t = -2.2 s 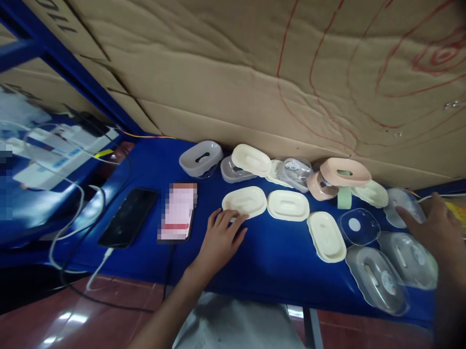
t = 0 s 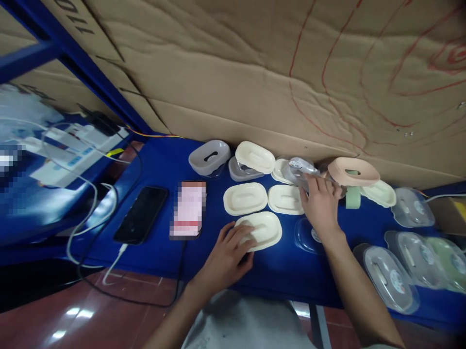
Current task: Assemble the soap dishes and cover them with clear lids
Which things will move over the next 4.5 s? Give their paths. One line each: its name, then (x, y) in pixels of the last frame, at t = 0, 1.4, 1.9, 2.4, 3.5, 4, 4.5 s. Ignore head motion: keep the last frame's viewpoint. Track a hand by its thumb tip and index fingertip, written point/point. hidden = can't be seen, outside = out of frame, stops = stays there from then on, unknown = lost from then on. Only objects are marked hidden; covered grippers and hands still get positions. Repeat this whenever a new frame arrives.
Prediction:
cream soap dish tray: (379, 193) (379, 193) (379, 193) (379, 193) (379, 193) (375, 185) (350, 184)
grey slotted soap dish: (301, 173) (258, 226) (261, 238) (265, 240) (377, 212) (373, 220) (373, 220)
clear lid with sticker: (309, 236) (309, 236) (309, 238) (264, 237) (379, 211) (375, 219) (375, 219)
left hand: (249, 250)/(258, 245) (245, 247)/(253, 231) (247, 258)/(254, 232) (258, 262)/(258, 225) (262, 256)/(272, 244) stops
right hand: (303, 187)/(304, 175) (271, 253)/(252, 245) (315, 258)/(317, 230) (271, 259)/(262, 242) (361, 219)/(390, 208) (375, 190)/(380, 183) unknown

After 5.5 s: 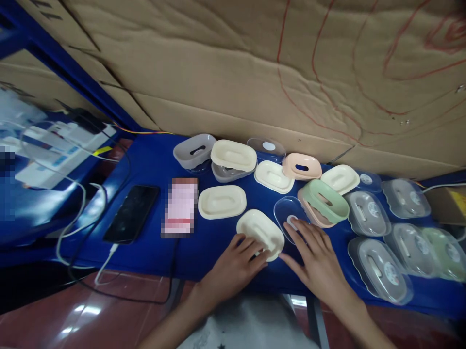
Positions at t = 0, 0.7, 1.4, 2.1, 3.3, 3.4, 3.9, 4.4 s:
pink slotted soap dish: (315, 214) (311, 207) (318, 212) (260, 237) stops
clear lid with sticker: (291, 218) (288, 215) (288, 215) (288, 215) (288, 209) (288, 209) (262, 227) (259, 234)
left hand: (266, 263)/(271, 253) (248, 257)/(255, 254) (244, 256)/(255, 245) (242, 253)/(250, 243) (243, 250)/(247, 227) (243, 250)/(246, 226) (245, 249)/(243, 211) (245, 252)/(247, 216)
right hand: (289, 249)/(287, 225) (318, 218)/(313, 207) (326, 228)/(324, 214) (276, 264)/(256, 257) (294, 232)/(295, 211) (291, 232)/(294, 210) (277, 258)/(270, 234) (271, 260)/(257, 243)

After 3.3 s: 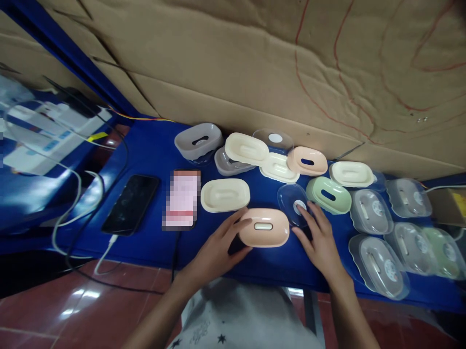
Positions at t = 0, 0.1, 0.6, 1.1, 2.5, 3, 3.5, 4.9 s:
cream soap dish tray: (352, 174) (352, 174) (352, 174) (352, 174) (352, 174) (352, 174) (335, 182) (301, 211)
pink slotted soap dish: (264, 228) (264, 228) (264, 229) (263, 231) (408, 238) stops
green slotted soap dish: (328, 195) (328, 195) (328, 195) (328, 195) (328, 195) (308, 205) (267, 223) (280, 219)
clear lid with sticker: (295, 205) (294, 205) (268, 223) (265, 230) (414, 239) stops
left hand: (247, 244)/(251, 221) (247, 244)/(251, 220) (248, 244)/(248, 206) (249, 246)/(252, 210) (252, 241)/(261, 230) (253, 242)/(265, 224) (252, 242)/(256, 238) (273, 237)/(272, 228)
right hand: (297, 227)/(300, 207) (294, 228)/(299, 206) (281, 253)/(275, 230) (274, 255)/(261, 238) (400, 253)/(449, 239) (303, 217)/(297, 206) (315, 199)/(315, 188) (312, 211)/(307, 196)

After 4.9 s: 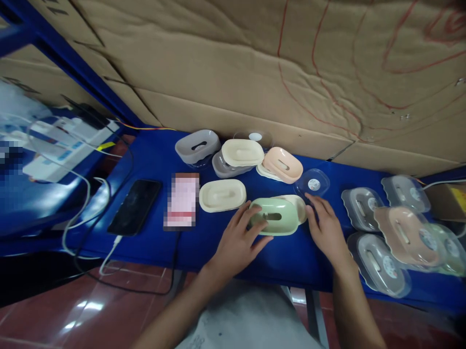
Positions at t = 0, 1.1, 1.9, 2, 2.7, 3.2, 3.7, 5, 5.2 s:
cream soap dish tray: (223, 195) (223, 195) (223, 195) (223, 195) (249, 211) (248, 218) hidden hidden hidden
cream soap dish tray: (267, 172) (267, 172) (267, 172) (267, 172) (267, 172) (267, 172) (267, 172) (269, 191) (269, 198)
pink slotted soap dish: (282, 165) (282, 165) (282, 165) (282, 165) (282, 165) (276, 204) (246, 215) (236, 204) (232, 200)
green slotted soap dish: (274, 216) (274, 213) (274, 226) (274, 226) (330, 188) stops
clear lid with sticker: (313, 184) (313, 184) (277, 225) (277, 225) (333, 186) stops
left hand: (269, 235)/(267, 225) (259, 229)/(266, 218) (259, 237)/(263, 208) (258, 237)/(262, 207) (247, 238)/(262, 226) (236, 232)/(246, 222) (230, 230)/(241, 221) (229, 223)/(231, 211) (230, 218)/(230, 207)
right hand: (306, 208)/(302, 195) (290, 224)/(285, 206) (276, 250)/(271, 227) (273, 246)/(267, 224) (295, 196)/(298, 174) (289, 229)/(280, 218) (263, 237)/(251, 233) (279, 210)/(277, 207) (277, 215)/(280, 217)

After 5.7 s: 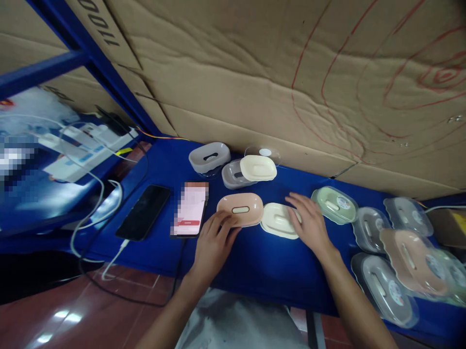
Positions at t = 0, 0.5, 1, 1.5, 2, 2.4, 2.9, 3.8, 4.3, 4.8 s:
cream soap dish tray: (258, 169) (258, 169) (258, 169) (258, 169) (258, 169) (258, 169) (258, 169) (258, 169) (260, 201) (253, 201)
cream soap dish tray: (280, 220) (291, 220) (291, 220) (291, 220) (291, 220) (291, 220) (291, 220) (253, 235) (239, 231) (243, 238)
pink slotted soap dish: (240, 209) (243, 215) (253, 221) (257, 219) (254, 219) (256, 223) (255, 224) (305, 215) stops
clear lid with sticker: (263, 153) (264, 161) (263, 216) (258, 219) (256, 218) (257, 221) (257, 222) (307, 214) stops
left hand: (237, 226)/(238, 219) (239, 232)/(241, 224) (242, 236)/(238, 213) (242, 236)/(238, 208) (244, 236)/(239, 207) (245, 239)/(240, 209) (244, 238)/(239, 211) (239, 250)/(247, 248) (227, 249)/(233, 244) (235, 257)/(237, 252)
right hand: (289, 209)/(284, 199) (277, 159)/(276, 158) (266, 245)/(259, 229) (265, 243)/(251, 228) (259, 239)/(251, 218) (260, 245)/(252, 222) (260, 243)/(250, 227) (306, 234)/(301, 216) (265, 217)/(254, 209) (262, 195)/(252, 180)

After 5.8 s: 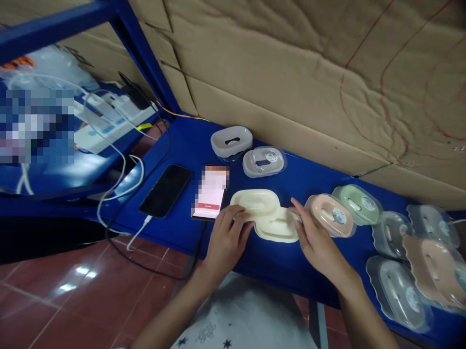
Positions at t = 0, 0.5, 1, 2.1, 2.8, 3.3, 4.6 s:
cream soap dish tray: (278, 225) (276, 232) (264, 227) hidden hidden hidden hidden
cream soap dish tray: (255, 204) (263, 192) (263, 192) (263, 192) (263, 192) (263, 192) (258, 216)
grey slotted soap dish: (264, 162) (264, 162) (264, 162) (267, 228) (264, 231) (260, 227) (290, 180)
clear lid with sticker: (267, 159) (268, 159) (302, 166) (302, 166) (296, 173) (260, 226) (292, 179)
left hand: (250, 221)/(252, 216) (266, 250)/(271, 230) (255, 244)/(258, 230) (251, 247)/(259, 228) (252, 246)/(255, 217) (250, 243)/(248, 208) (251, 247)/(269, 236)
right hand: (297, 224)/(292, 199) (265, 176)/(254, 156) (270, 172)/(265, 169) (275, 254)/(260, 243) (288, 184)/(292, 158) (249, 251)/(248, 216) (291, 195)/(284, 173)

